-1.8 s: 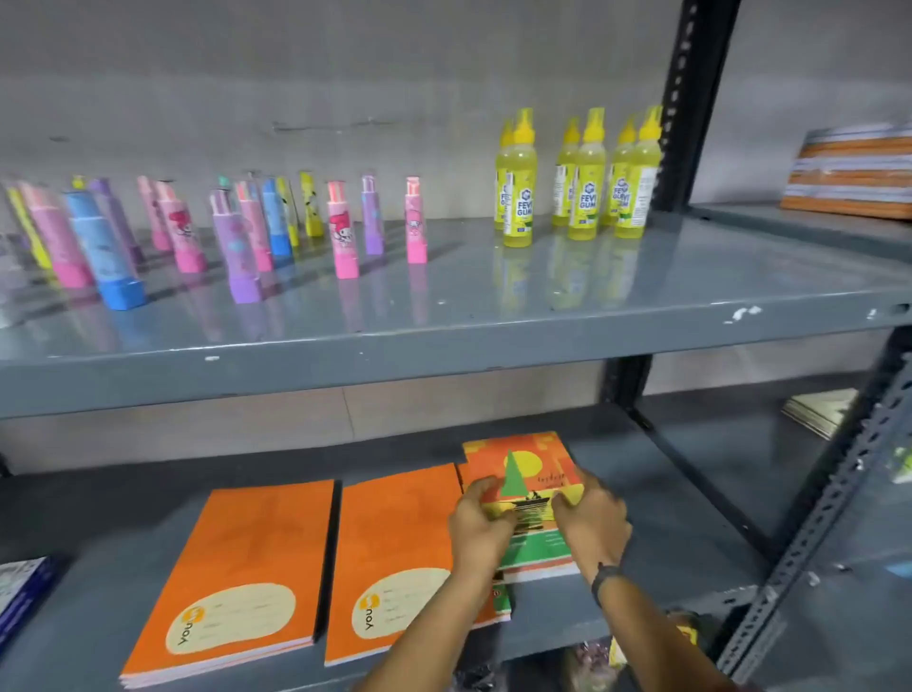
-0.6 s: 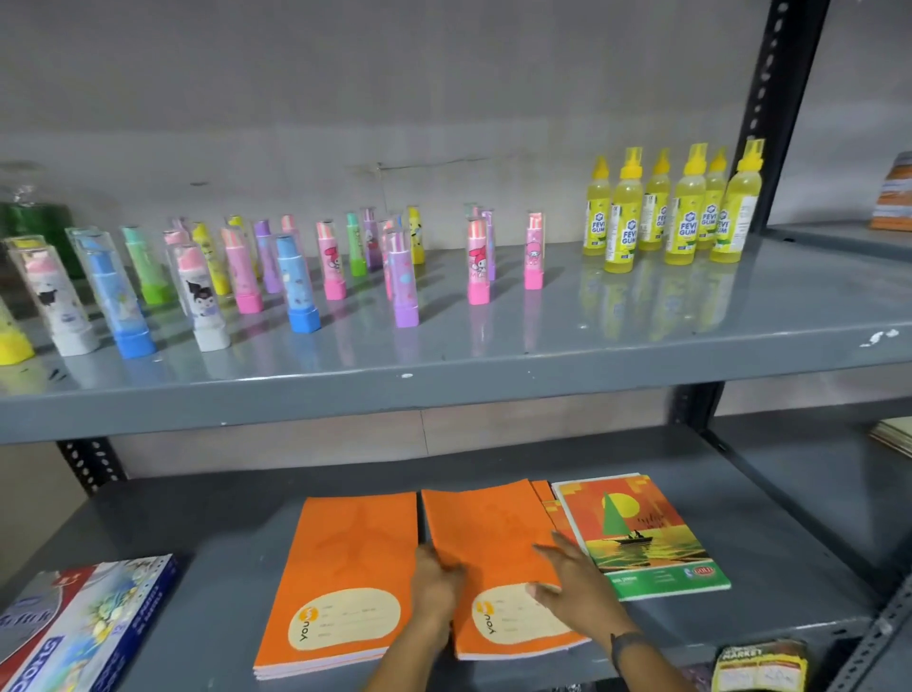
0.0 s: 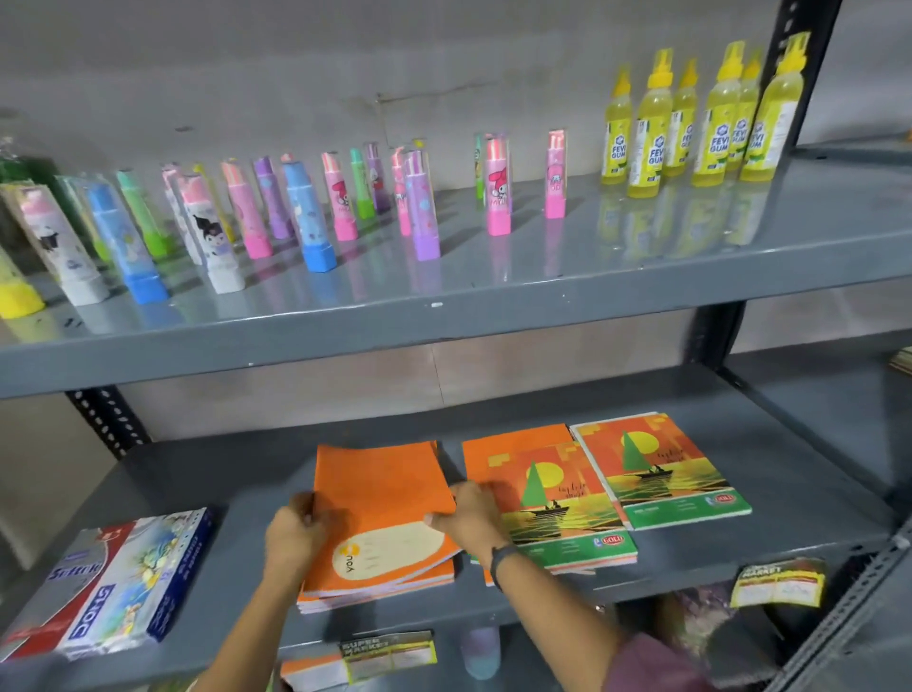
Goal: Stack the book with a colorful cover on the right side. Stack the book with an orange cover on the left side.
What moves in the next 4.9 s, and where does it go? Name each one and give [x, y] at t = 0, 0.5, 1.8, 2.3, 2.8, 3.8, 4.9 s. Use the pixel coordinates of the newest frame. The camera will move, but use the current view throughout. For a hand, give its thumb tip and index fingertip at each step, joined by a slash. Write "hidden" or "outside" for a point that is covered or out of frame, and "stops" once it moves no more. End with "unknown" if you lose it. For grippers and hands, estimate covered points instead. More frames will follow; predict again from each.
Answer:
colorful sailboat notebook: [553, 502] [543, 504] [662, 449] [679, 468] stops
orange notebook: [510, 442] [510, 442] [510, 442] [537, 490] [534, 477] [389, 526] [382, 527]
colorful sailboat notebook: hidden hidden hidden hidden hidden [530, 505] [584, 427]
left hand: [334, 512]/[322, 504] [509, 497]/[497, 476] [622, 443]/[613, 442] [514, 486]/[487, 486] [505, 465]/[492, 437] [424, 479]/[422, 456] [558, 425]/[562, 414]
right hand: [426, 520]/[436, 512] [550, 494]/[569, 467] [703, 446]/[706, 442] [564, 495]/[563, 466] [557, 496]/[558, 466] [514, 497]/[535, 484] [611, 431]/[640, 404]

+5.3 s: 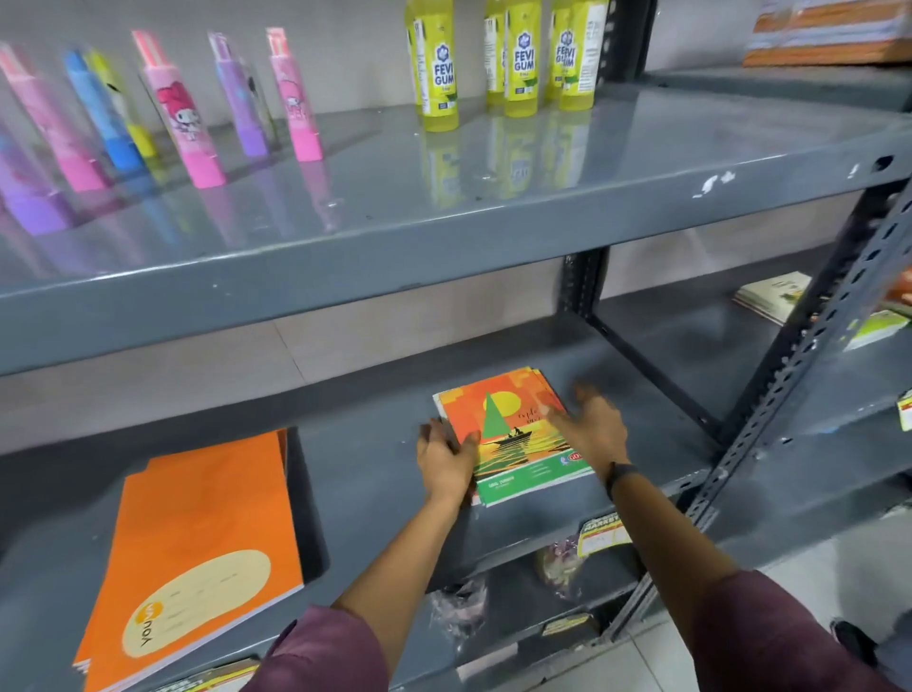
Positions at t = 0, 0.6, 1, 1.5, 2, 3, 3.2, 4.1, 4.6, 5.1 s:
orange notebook: [200, 545] [200, 545] [200, 545] [200, 545] [200, 545] [206, 535] [203, 535] [204, 519] [202, 519] [195, 523]
colorful sailboat notebook: [513, 432] [510, 433] [506, 428] [501, 419] stops
stack of orange notebooks: [90, 628] [90, 628] [90, 628] [90, 628] [90, 628] [195, 558] [194, 557] [200, 544] [198, 544] [192, 545]
left hand: [468, 426]/[448, 427] [491, 430]/[464, 424] [506, 510]/[460, 466] [492, 503]/[466, 468] [352, 460]/[326, 434] [78, 473]/[165, 493] [72, 505]/[160, 521] [146, 651]/[130, 597] [137, 651]/[119, 612] [95, 575]/[100, 583]
right hand: [548, 401]/[567, 395] [538, 411]/[529, 415] [563, 491]/[552, 452] [559, 482]/[561, 443] [499, 433]/[511, 401] [268, 436]/[271, 452] [262, 459]/[256, 478] [243, 627]/[282, 557] [242, 624]/[282, 570] [241, 567]/[301, 519]

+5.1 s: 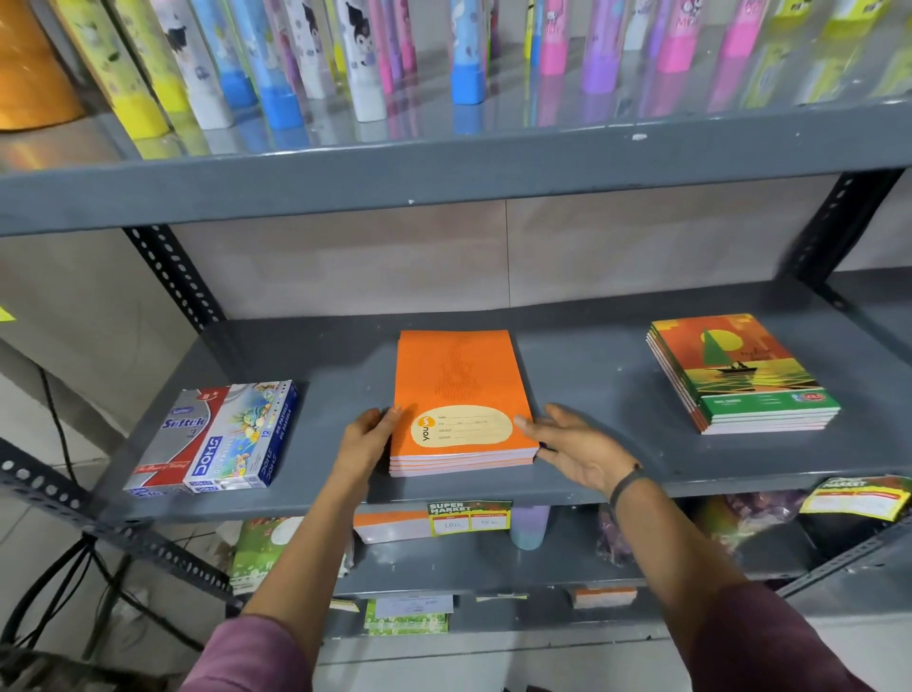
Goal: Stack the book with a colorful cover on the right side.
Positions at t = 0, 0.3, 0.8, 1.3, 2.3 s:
orange notebook: [459, 391] [460, 390] [529, 386] stops
colorful sailboat notebook: [740, 367] [740, 367] [740, 367] [743, 363] [690, 365]
stack of orange notebooks: [459, 407] [460, 406] [529, 401] stops
left hand: [401, 408]/[396, 416] [409, 417]/[406, 411] [483, 414]/[482, 409] [638, 382]/[615, 358] [662, 396]/[653, 386]
right hand: [512, 429]/[536, 411] [511, 428]/[508, 415] [589, 423]/[583, 407] [717, 364]/[723, 347] [751, 370]/[742, 376]

